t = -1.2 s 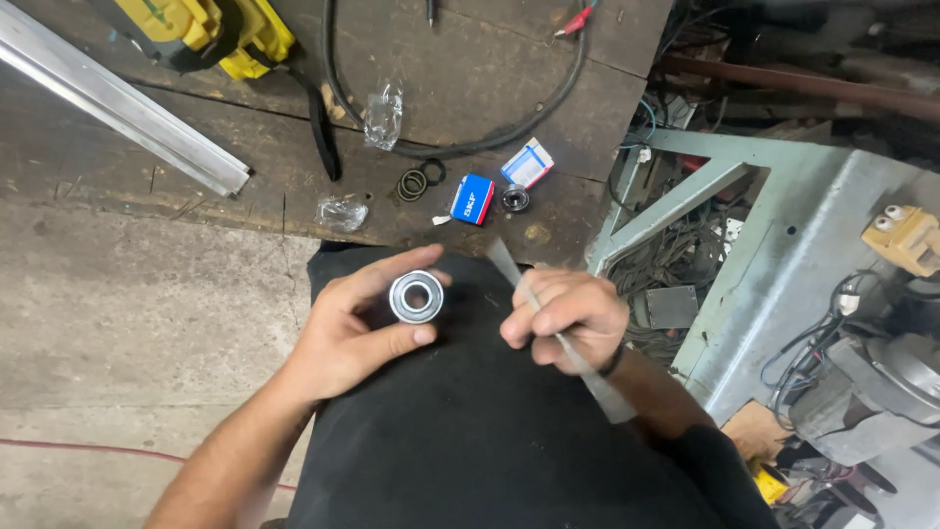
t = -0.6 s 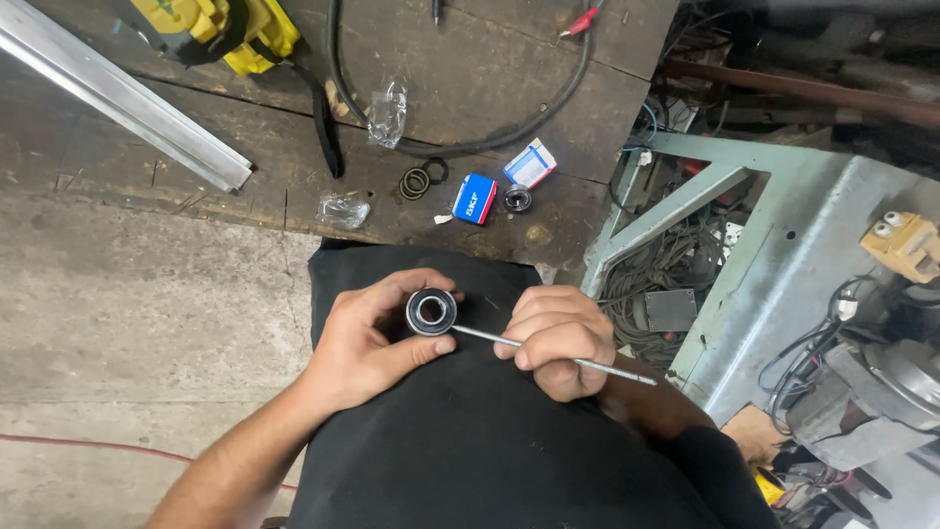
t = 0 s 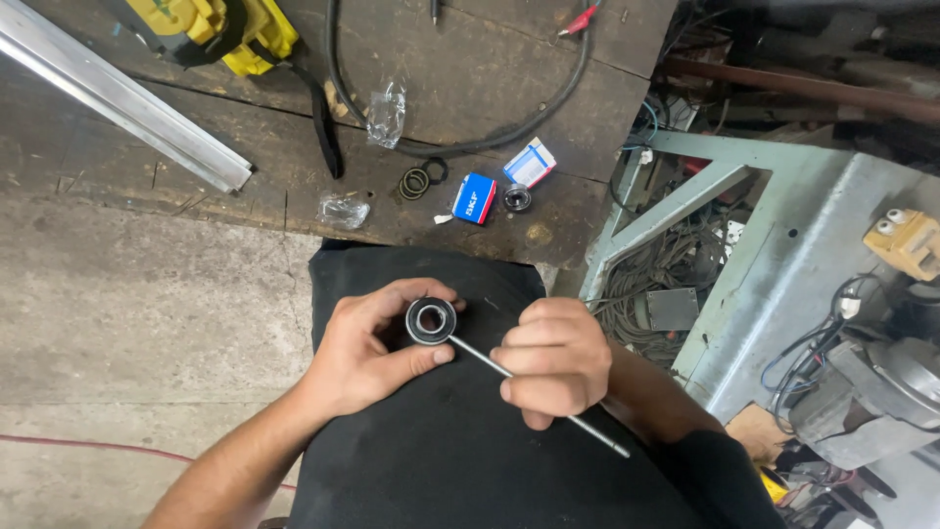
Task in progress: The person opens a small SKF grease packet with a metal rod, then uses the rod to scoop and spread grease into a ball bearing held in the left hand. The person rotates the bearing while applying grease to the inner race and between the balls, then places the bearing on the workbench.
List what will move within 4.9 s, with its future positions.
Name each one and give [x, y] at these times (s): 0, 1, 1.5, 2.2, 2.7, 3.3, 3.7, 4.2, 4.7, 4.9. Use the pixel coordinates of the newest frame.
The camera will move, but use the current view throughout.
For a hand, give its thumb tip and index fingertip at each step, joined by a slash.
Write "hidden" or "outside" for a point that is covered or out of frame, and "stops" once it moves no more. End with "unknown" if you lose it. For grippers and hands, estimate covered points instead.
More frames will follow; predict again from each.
steel ball bearing: [430, 320] [437, 329] [437, 335] [442, 330] [413, 320] [406, 274] [409, 269] [433, 277] stops
thin metal rod: [539, 397] [558, 395] [549, 405] [572, 370] [511, 177] [469, 80] stops
steel ball bearing: [515, 198] [515, 198] [515, 198] [515, 198] [515, 198] [515, 198] [520, 203] [473, 275] [432, 279] [426, 278]
black rubber bearing seal ring: [430, 320] [437, 328] [439, 334] [428, 47] stops
left hand: [458, 353]/[449, 292] [457, 365]/[458, 310] [461, 370]/[460, 316] [463, 359]/[461, 305] [431, 342]/[426, 299] [426, 306]/[407, 246] [426, 297]/[400, 249] [440, 307]/[432, 243] [431, 304]/[430, 249] [433, 303]/[430, 251]
right hand: [527, 433]/[504, 393] [556, 429]/[525, 391] [538, 444]/[512, 403] [562, 397]/[540, 363] [502, 161]/[510, 189] [525, 228]/[527, 186] [522, 218]/[515, 190] [461, 295]/[466, 239] [445, 294]/[437, 240] [442, 293]/[435, 237]

